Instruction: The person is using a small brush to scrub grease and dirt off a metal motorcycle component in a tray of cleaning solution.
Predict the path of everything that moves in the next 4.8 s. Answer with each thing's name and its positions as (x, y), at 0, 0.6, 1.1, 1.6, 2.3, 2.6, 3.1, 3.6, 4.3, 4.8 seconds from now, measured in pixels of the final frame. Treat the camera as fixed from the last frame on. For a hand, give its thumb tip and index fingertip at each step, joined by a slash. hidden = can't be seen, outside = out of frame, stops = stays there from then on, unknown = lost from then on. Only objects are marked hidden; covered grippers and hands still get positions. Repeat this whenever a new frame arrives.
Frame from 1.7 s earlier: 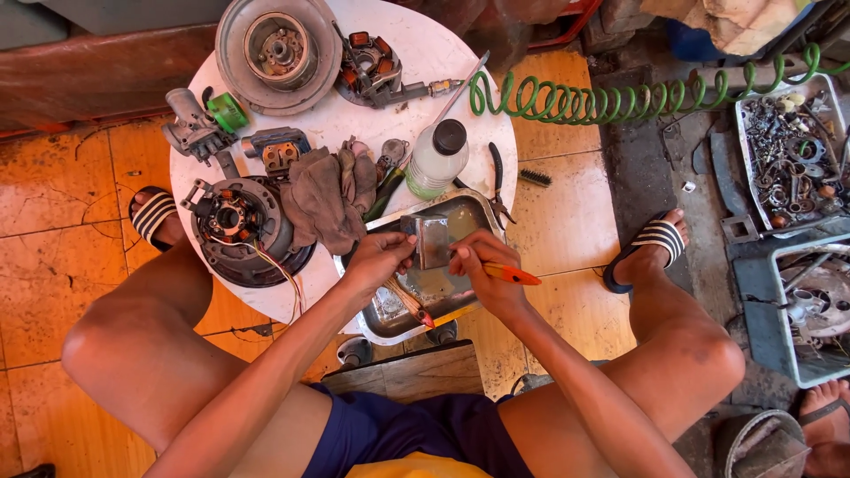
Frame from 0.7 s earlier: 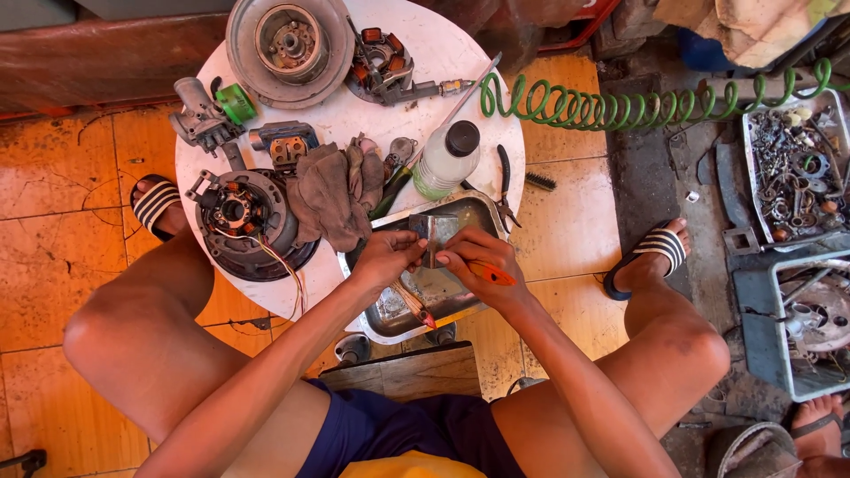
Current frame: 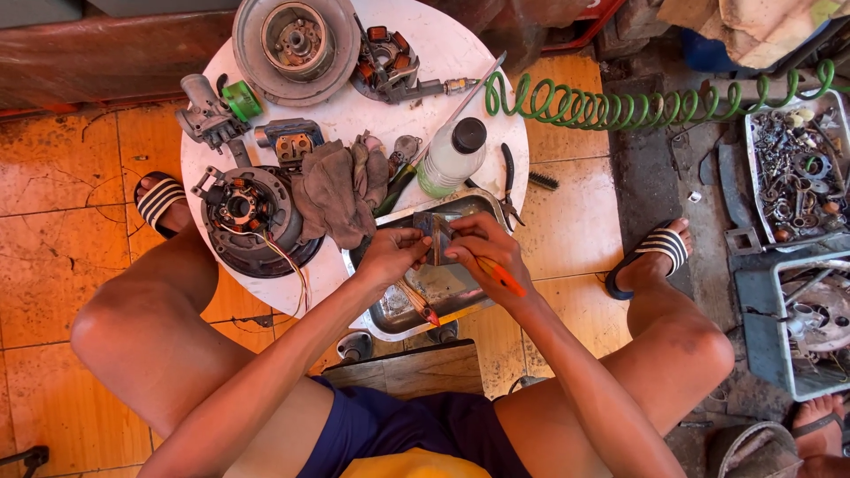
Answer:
small orange-handled brush: (486, 264) (491, 268) (492, 269) (498, 269) (509, 249) (499, 254) (500, 262) (494, 277) (502, 269) (493, 285)
right hand: (448, 245)/(449, 252) (452, 250)/(453, 262) (457, 252)/(458, 269) (464, 245)/(457, 259) (492, 219)/(472, 242) (483, 223)/(467, 240) (479, 229)/(465, 250) (467, 247)/(459, 269) (485, 236)/(471, 264) (466, 257)/(458, 285)

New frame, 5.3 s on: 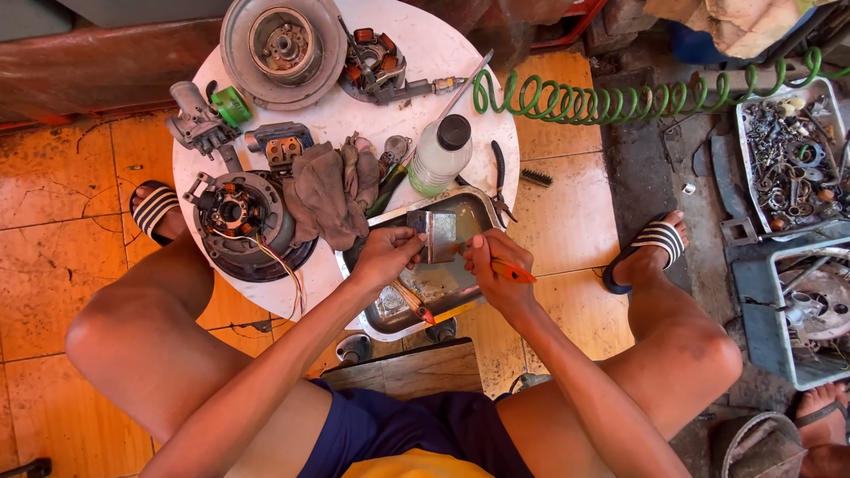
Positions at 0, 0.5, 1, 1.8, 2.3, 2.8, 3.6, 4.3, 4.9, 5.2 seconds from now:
small orange-handled brush: (497, 266) (503, 247) (502, 261) (492, 257) (492, 259) (489, 264) (486, 263) (494, 261) (484, 276) (490, 283)
right hand: (482, 235)/(464, 260) (481, 231)/(479, 244) (478, 233)/(456, 241) (467, 232)/(447, 235) (468, 231)/(450, 240) (459, 240)/(446, 252) (460, 238)/(446, 244) (469, 235)/(455, 242) (454, 254)/(441, 262) (459, 258)/(445, 269)

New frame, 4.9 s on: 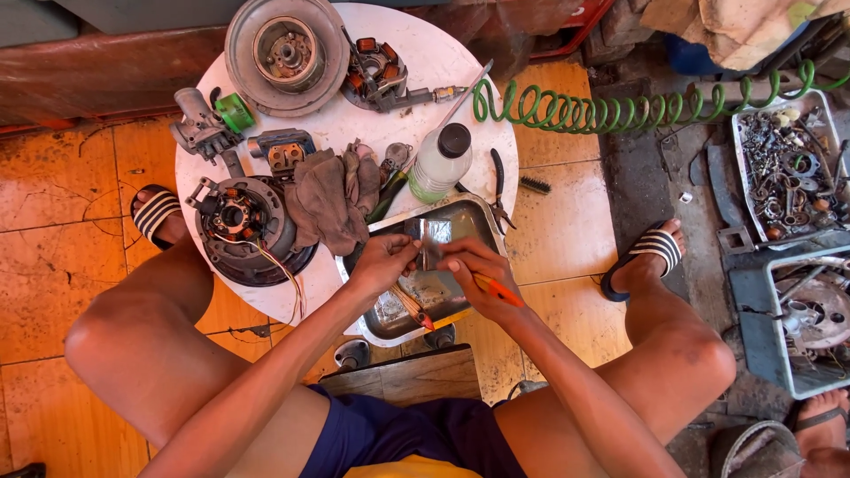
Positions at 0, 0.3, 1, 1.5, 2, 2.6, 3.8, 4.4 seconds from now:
small orange-handled brush: (482, 281) (487, 289) (497, 278) (500, 293) (500, 297) (513, 286) (498, 264) (499, 256)
right hand: (452, 260)/(439, 267) (457, 263)/(443, 274) (476, 248)/(461, 259) (478, 264)/(460, 276) (478, 271)/(459, 287) (490, 259)/(472, 279) (475, 235)/(457, 247) (475, 229)/(460, 240)

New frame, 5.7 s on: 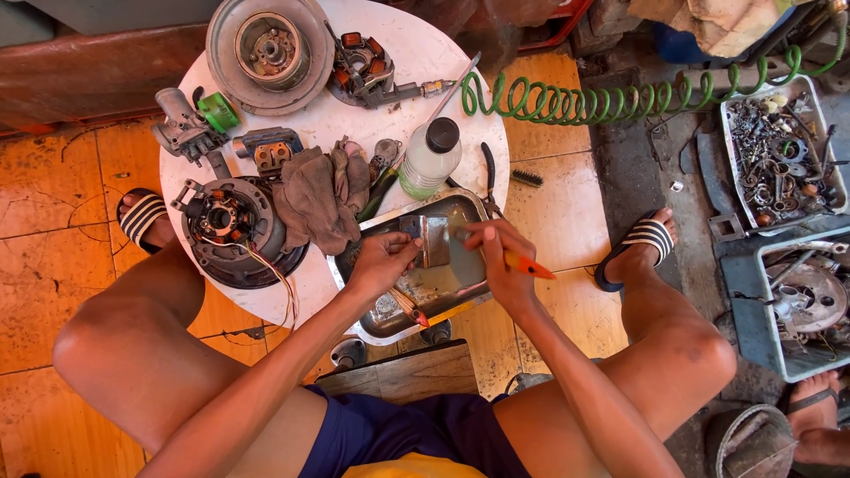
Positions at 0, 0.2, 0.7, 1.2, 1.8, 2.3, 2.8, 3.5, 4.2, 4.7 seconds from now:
small orange-handled brush: (509, 258) (502, 264) (506, 284) (503, 267) (488, 263) (491, 265) (500, 260) (488, 263) (496, 265) (492, 270)
right hand: (489, 228)/(468, 249) (484, 235)/(464, 258) (481, 253)/(460, 273) (483, 236)/(462, 250) (460, 244)/(446, 265) (460, 248)/(450, 276) (472, 237)/(459, 264) (453, 240)/(445, 252) (468, 241)/(454, 265) (464, 249)/(452, 273)

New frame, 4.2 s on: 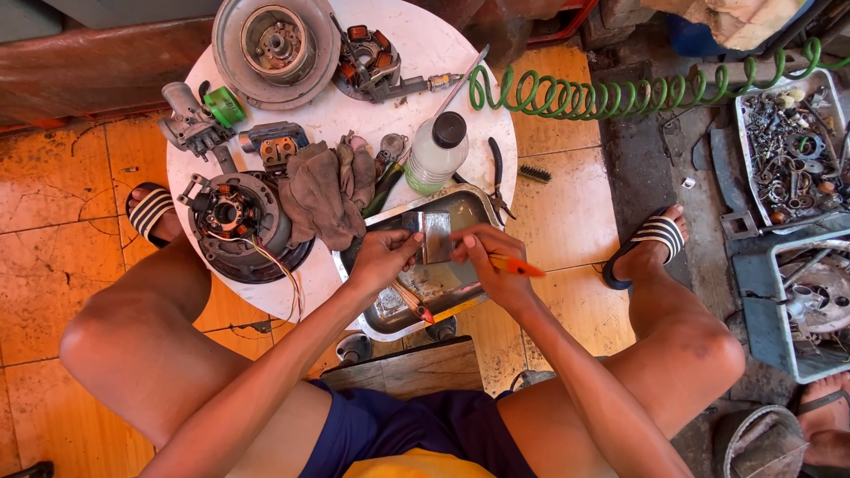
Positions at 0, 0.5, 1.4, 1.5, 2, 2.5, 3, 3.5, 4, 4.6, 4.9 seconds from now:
small orange-handled brush: (497, 260) (493, 265) (502, 254) (505, 253) (511, 252) (513, 279) (489, 299) (507, 275) (503, 260) (494, 286) (503, 278)
left hand: (417, 235)/(420, 244) (416, 235)/(418, 240) (417, 233)/(419, 239) (419, 233)/(419, 238) (424, 234)/(423, 240) (421, 218)/(422, 237) (422, 207)/(426, 237) stops
right hand: (469, 236)/(455, 261) (464, 244)/(452, 268) (469, 234)/(460, 253) (474, 229)/(464, 245) (484, 229)/(475, 243) (488, 251)/(481, 257) (458, 274)/(455, 277) (475, 249)/(467, 257) (467, 237)/(465, 243) (458, 263)/(459, 269) (472, 257)/(466, 266)

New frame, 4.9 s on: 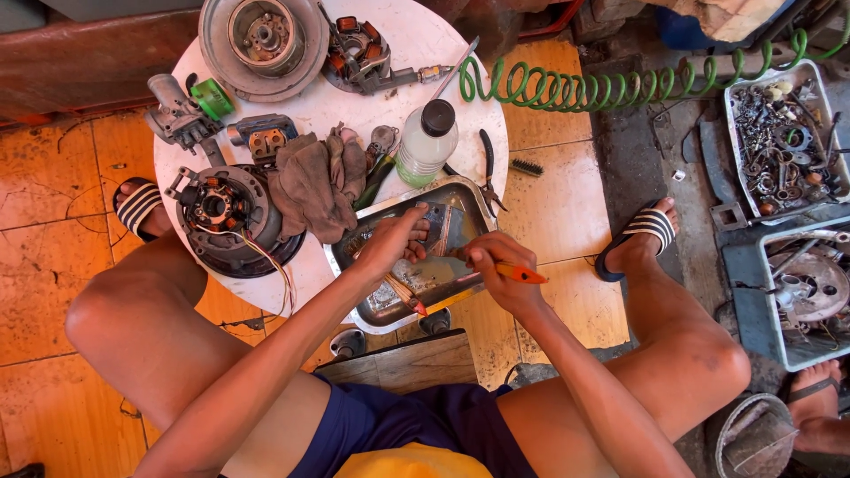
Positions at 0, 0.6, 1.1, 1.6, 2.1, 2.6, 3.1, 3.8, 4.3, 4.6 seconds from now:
small grey metal motorcycle part: (441, 227) (435, 244) (449, 256) (419, 255) (424, 257) stops
small orange-handled brush: (502, 268) (514, 248) (498, 256) (476, 260) (468, 256) (469, 262) (482, 256) (493, 248) (486, 243) (473, 226)
left hand: (426, 202)/(426, 227) (427, 217)/(424, 244) (443, 246)/(435, 269) (418, 277)/(409, 235) (415, 286)/(409, 234) (419, 283)/(416, 238) (419, 283)/(418, 236) (420, 283)/(418, 235) (421, 282)/(417, 235) (422, 280)/(410, 237)
right hand: (471, 247)/(465, 256) (488, 225)/(480, 238) (468, 235)/(470, 250) (441, 245)/(438, 259) (433, 237)/(436, 260) (438, 247)/(449, 274) (454, 233)/(449, 254) (466, 225)/(459, 244) (461, 218)/(448, 231) (454, 207)/(443, 228)

